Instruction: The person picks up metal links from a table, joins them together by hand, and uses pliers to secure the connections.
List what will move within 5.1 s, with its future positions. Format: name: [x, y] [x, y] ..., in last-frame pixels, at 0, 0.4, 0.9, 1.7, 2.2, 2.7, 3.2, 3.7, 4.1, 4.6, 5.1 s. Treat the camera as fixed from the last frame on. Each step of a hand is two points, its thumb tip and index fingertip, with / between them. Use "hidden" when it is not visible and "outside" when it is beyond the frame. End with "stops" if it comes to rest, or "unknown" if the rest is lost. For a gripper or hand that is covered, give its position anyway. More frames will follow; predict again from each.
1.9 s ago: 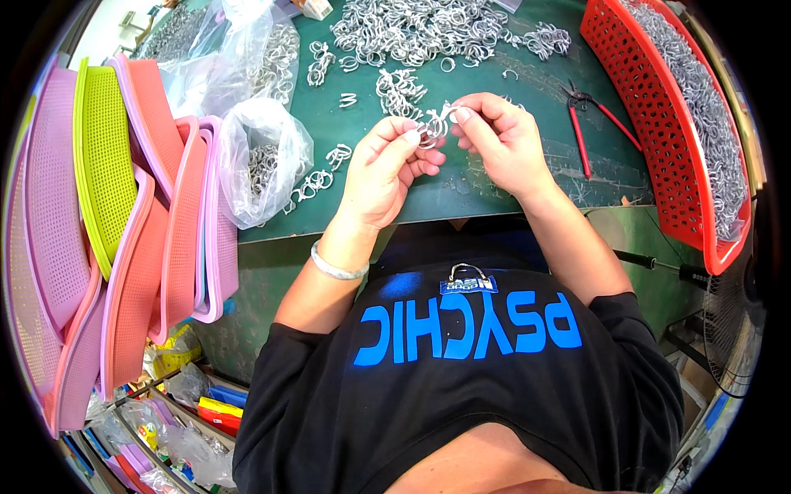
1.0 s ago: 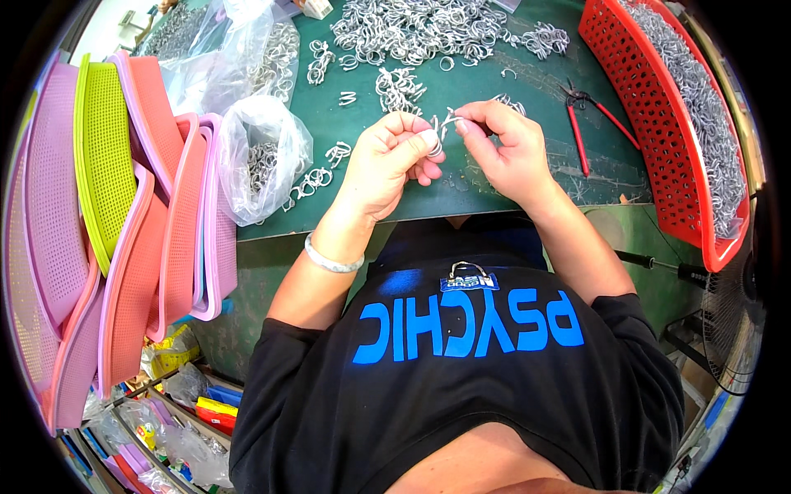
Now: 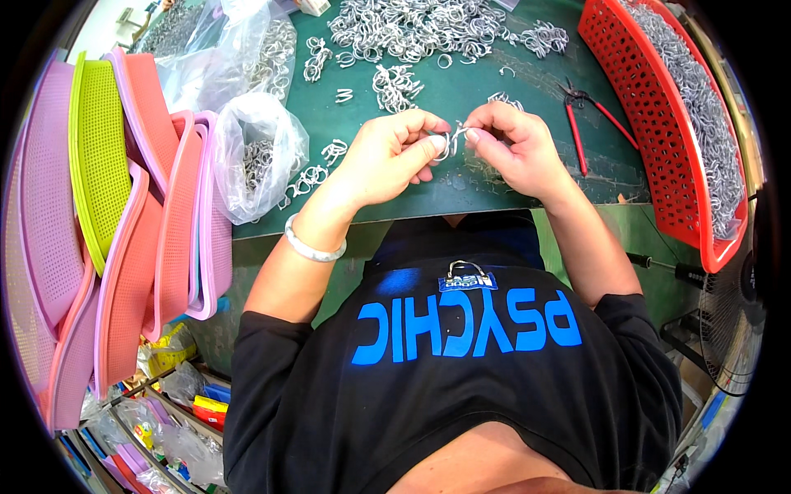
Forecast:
small bunch of silver metal rings: [450, 142] [442, 139] [420, 123] [441, 135] [439, 139] [449, 142] [448, 144] [435, 141] [432, 146] [439, 151] [441, 154]
left hand: [442, 142]/[447, 135] [436, 127]/[444, 132] [409, 117]/[425, 109] [432, 150]/[420, 102] [432, 146]/[421, 110] [438, 150]/[426, 115] [439, 154]/[427, 119] [431, 151]/[425, 127] [428, 152]/[423, 134] [425, 156]/[431, 142] [425, 159]/[430, 147]
right hand: [472, 137]/[474, 134] [474, 152]/[472, 142] [463, 152]/[460, 138] [452, 153]/[441, 118] [451, 158]/[460, 94] [458, 153]/[472, 97] [462, 151]/[478, 93] [446, 164]/[442, 130] [446, 160]/[445, 134] [443, 172]/[443, 137] [446, 172]/[442, 139]

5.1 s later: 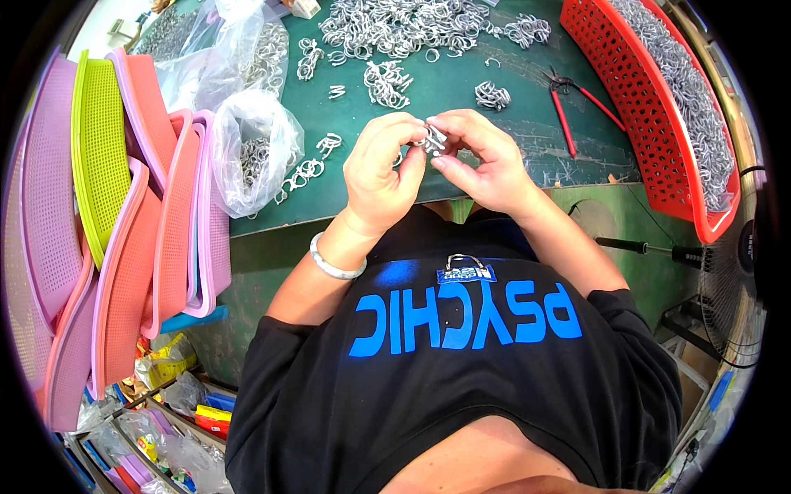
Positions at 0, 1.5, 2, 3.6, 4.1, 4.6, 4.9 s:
small bunch of silver metal rings: [433, 140] [432, 134] [430, 135] [429, 123] [432, 123] [414, 134] [418, 140]
left hand: [418, 146]/[422, 133] [426, 148]/[422, 133] [420, 142]/[419, 134] [404, 117]/[423, 126] [413, 118]/[422, 139] [400, 118]/[407, 134] [415, 128]/[420, 130]
right hand: [438, 158]/[433, 125] [449, 142]/[441, 134] [451, 140]/[443, 134] [453, 122]/[453, 114] [461, 121]/[457, 112] [475, 117]/[472, 109] [467, 120]/[463, 111]

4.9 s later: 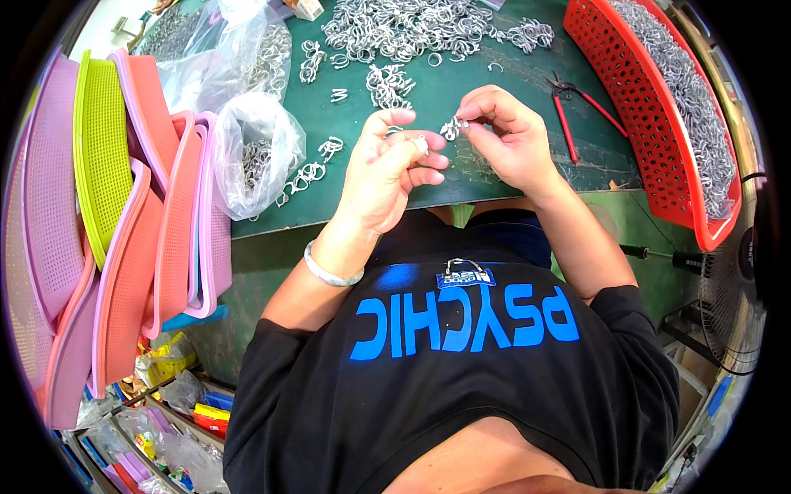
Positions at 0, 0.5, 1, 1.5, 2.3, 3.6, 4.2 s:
small bunch of silver metal rings: [419, 146] [445, 132] [444, 134] [446, 133] [442, 128] [419, 131] [369, 152]
left hand: [416, 134]/[422, 136] [436, 137]/[441, 135] [435, 140]/[440, 136] [431, 139]/[436, 135] [429, 144]/[432, 136] [407, 125]/[409, 115] [380, 159]/[373, 132]
right hand: [468, 125]/[465, 116] [462, 133]/[458, 124] [466, 131]/[461, 123] [460, 136]/[460, 125] [459, 139]/[456, 126] [435, 144]/[441, 136] outside

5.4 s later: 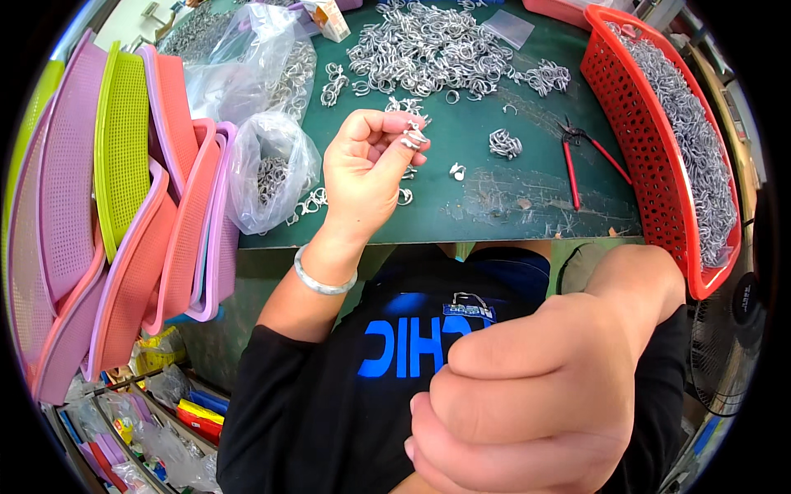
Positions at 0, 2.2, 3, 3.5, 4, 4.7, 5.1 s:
small bunch of silver metal rings: [414, 135] [407, 160] [440, 163] [488, 147] hidden hidden hidden
large tangled clump of silver rings: [403, 107] [403, 107] [403, 107] [403, 107] [412, 121] [409, 110] [435, 144]
compact bundle of silver rings: [504, 144] [504, 144] [504, 144] [504, 144] [504, 144] [492, 120] [469, 145]
left hand: [414, 134]/[407, 126] [403, 162]/[405, 149] [437, 161]/[447, 157] [432, 159]/[439, 145] [408, 141]/[402, 115] [422, 117]/[410, 98] [430, 160]/[427, 126]

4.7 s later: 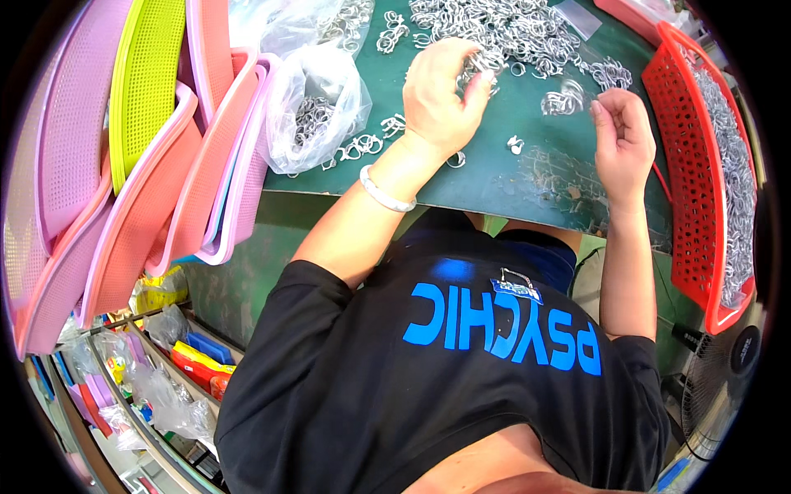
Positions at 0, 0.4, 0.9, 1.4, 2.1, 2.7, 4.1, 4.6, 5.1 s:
large tangled clump of silver rings: [482, 69] [505, 109] [512, 98] stops
compact bundle of silver rings: [562, 100] [532, 120] [544, 105] [557, 120] [577, 116] stops
small bunch of silver metal rings: hidden hidden hidden [490, 117] [509, 133] [512, 136] [598, 113] hidden hidden
left hand: [491, 80]/[481, 58] [491, 125]/[494, 90] [414, 117]/[413, 108] [481, 108]/[488, 103] [500, 121]/[510, 116] [503, 126]/[513, 124] [514, 126]/[523, 130] [487, 66]/[488, 49] [493, 81]/[494, 62]
right hand: [589, 110]/[592, 106] [544, 131]/[543, 111] [549, 117]/[556, 96] [569, 126]/[575, 106] [534, 143]/[529, 120] [531, 145]/[527, 121] [611, 126]/[612, 105] unknown

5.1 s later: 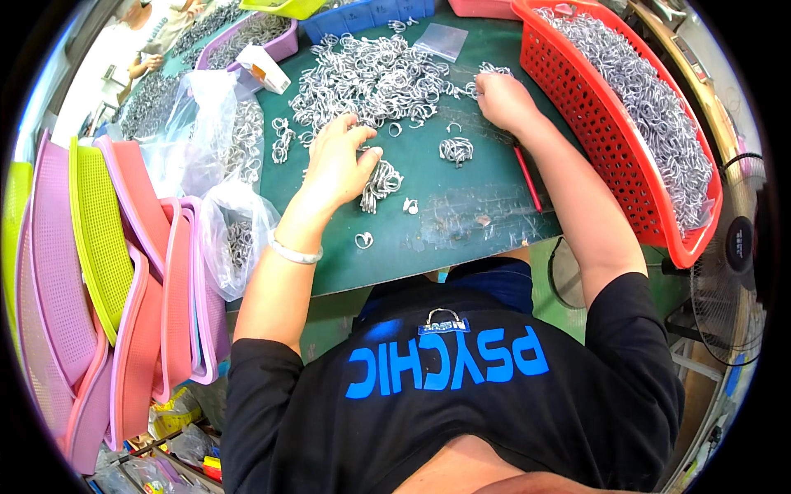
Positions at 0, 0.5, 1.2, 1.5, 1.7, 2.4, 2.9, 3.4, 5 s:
few interlocked silver rings: [470, 90] [436, 114] [422, 158] [421, 167] [423, 169] [427, 175] [430, 172] [431, 185] [441, 175]
left hand: [374, 152]/[370, 133] [417, 142]/[409, 104] [404, 161]/[416, 147] [398, 162]/[417, 149] [406, 167]/[415, 157] [409, 170]/[416, 163] [416, 174]/[420, 169] [415, 179]/[422, 182] [417, 182]/[418, 159]
right hand: [480, 95]/[484, 87] [454, 105]/[446, 101] [441, 141]/[425, 139] [440, 152]/[431, 152] [438, 164]/[433, 160] [438, 169]/[434, 168] [436, 166]/[436, 164] [441, 178]/[439, 175] [451, 181]/[437, 170]

